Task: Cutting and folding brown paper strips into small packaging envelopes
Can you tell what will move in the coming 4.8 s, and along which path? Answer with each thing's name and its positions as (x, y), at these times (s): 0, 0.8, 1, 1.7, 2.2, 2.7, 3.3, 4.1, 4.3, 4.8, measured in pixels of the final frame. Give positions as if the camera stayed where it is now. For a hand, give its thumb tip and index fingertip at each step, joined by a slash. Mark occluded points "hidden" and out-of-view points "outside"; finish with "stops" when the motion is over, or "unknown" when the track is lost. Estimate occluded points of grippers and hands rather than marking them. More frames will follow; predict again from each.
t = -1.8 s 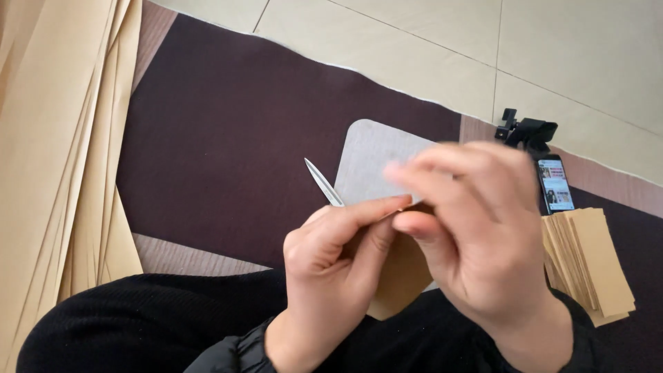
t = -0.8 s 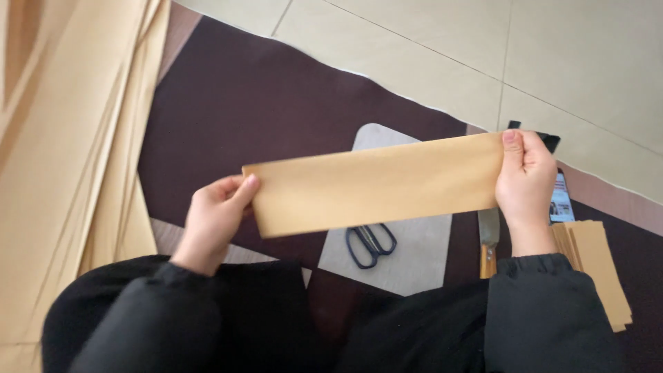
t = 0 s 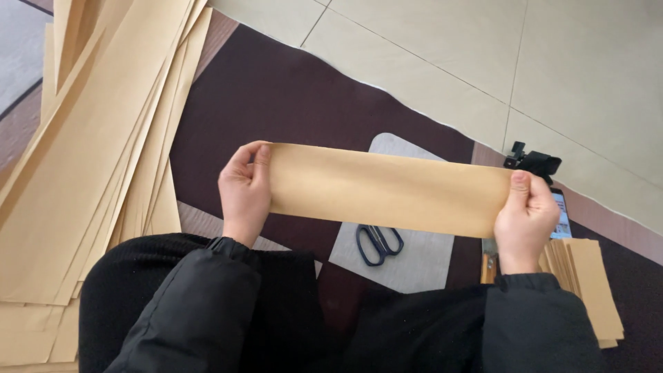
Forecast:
large scissors with dark blue handles: (374, 235) (374, 235) (374, 235) (358, 214) (425, 253) (410, 315) (406, 314) (400, 308) (399, 308) (409, 314)
folded brown paper strip: (387, 191) (280, 176) (274, 181) (297, 192) (221, 140) (245, 148) (256, 152) stops
left hand: (265, 151)/(271, 147) (177, 142)/(186, 136) (181, 127)/(189, 122) (208, 117)/(225, 115) (221, 29)/(228, 28) (240, 51)/(250, 59) (245, 50)/(256, 65) (244, 46)/(256, 63) (249, 51)/(262, 67) (250, 56)/(261, 67)
right hand: (518, 175)/(510, 181) (404, 232)/(395, 245) (388, 234)/(389, 243) (368, 242)/(377, 229) (426, 273)/(374, 245) (427, 332)/(350, 315) (415, 341)/(343, 318) (410, 344)/(342, 317) (418, 338)/(342, 317) (430, 343)/(347, 327)

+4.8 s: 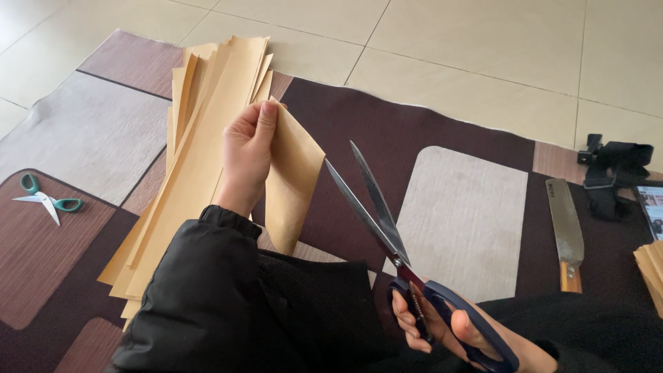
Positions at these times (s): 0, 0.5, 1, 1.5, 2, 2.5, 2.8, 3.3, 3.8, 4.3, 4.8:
large scissors with dark blue handles: (401, 266) (403, 266) (408, 262) (408, 259) (402, 261) (399, 266) (398, 268) (396, 267) (452, 209) (427, 222) (404, 173)
folded brown paper strip: (292, 173) (299, 180) (333, 209) (346, 213) (343, 215) (339, 216) (337, 217) (335, 220) (329, 184) (321, 183) (361, 188)
left hand: (270, 107)/(285, 112) (283, 115)/(296, 120) (327, 157)/(333, 165) (340, 165)/(344, 172) (336, 164)/(341, 171) (334, 165)/(339, 169) (334, 166)/(337, 170) (336, 171)/(340, 173) (315, 131)/(315, 115) (303, 134)/(300, 126) (349, 149)/(346, 142)
right hand: (464, 310)/(399, 312) (465, 315)/(399, 306) (463, 312)/(399, 306) (464, 309)/(401, 306) (444, 298)/(408, 314) (427, 294)/(410, 323) (422, 295)/(411, 324) (415, 292)/(412, 322) (447, 232)/(445, 243) (423, 247)/(435, 238) (361, 235)/(358, 237)

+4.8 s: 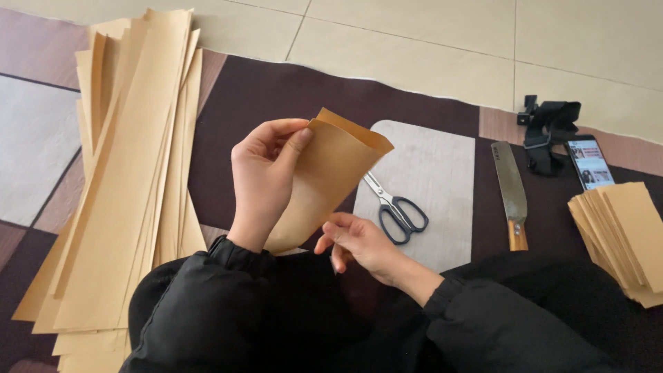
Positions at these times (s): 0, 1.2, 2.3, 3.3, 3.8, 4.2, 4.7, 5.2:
folded brown paper strip: (326, 176) (326, 168) (384, 221) stops
left hand: (311, 133)/(307, 125) (282, 174)/(302, 169) (364, 201)/(369, 196) stops
right hand: (327, 223)/(322, 224) (371, 209)/(372, 219) (390, 182)/(398, 195) (393, 177)/(398, 199) stops

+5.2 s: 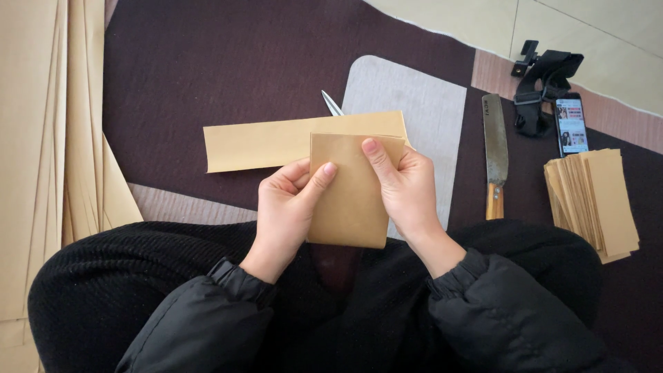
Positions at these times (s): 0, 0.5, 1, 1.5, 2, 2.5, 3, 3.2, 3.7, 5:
folded brown paper strip: (350, 191) (350, 189) (339, 221) (337, 199) (345, 174) (346, 160) (341, 159) (326, 180) (319, 198) (310, 150)
left hand: (332, 168)/(331, 160) (329, 166)/(330, 162) (337, 191)/(340, 185) (305, 193)/(304, 190) (296, 177)/(285, 163) (261, 135)/(269, 138) (264, 128)/(268, 151) (277, 142)/(279, 140) (325, 166)/(321, 164) (275, 127)/(283, 121)
right hand: (368, 142)/(368, 164) (370, 143)/(371, 164) (347, 160)/(350, 161) (374, 138)/(372, 149) (416, 111)/(411, 127) (432, 105)/(421, 121) (414, 117)/(406, 135) (411, 118)/(408, 122) (331, 158)/(331, 157) (367, 134)/(360, 146)

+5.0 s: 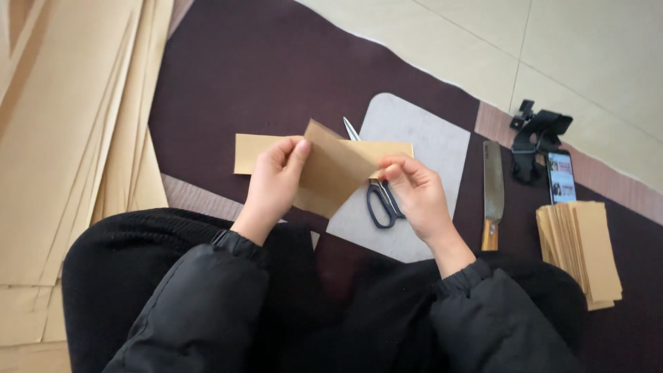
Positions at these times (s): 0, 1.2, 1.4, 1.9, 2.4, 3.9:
large scissors with dark blue handles: (374, 184) (410, 255) (395, 261) (395, 257) (384, 245) (373, 231)
folded brown paper strip: (334, 171) (295, 166) (294, 164) (297, 164) (310, 169) (315, 176)
left hand: (308, 146)/(314, 143) (258, 120)/(282, 126) (256, 120)/(280, 124) (259, 118)/(285, 124) (288, 127)/(299, 128) (297, 134)/(308, 137)
right hand: (386, 164)/(378, 173) (467, 295)/(400, 294) (477, 299)/(388, 293) (478, 295)/(390, 289) (456, 278)/(378, 274) (390, 252)/(375, 275)

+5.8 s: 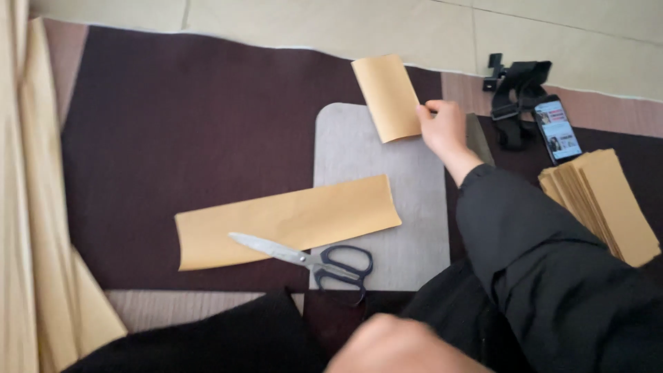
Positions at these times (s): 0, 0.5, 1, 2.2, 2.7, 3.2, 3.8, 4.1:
folded brown paper strip: (388, 98) (382, 119) stops
brown paper strip: (288, 222) (288, 222) (288, 222) (290, 126) (296, 234) (280, 160) (270, 214) (324, 245)
right hand: (420, 108)/(424, 109) (399, 127)/(398, 121) (356, 220)/(357, 203) (345, 148)/(346, 145) (338, 220)/(320, 188) (321, 209)/(324, 217) (310, 238)/(324, 187) (333, 196)/(332, 201)

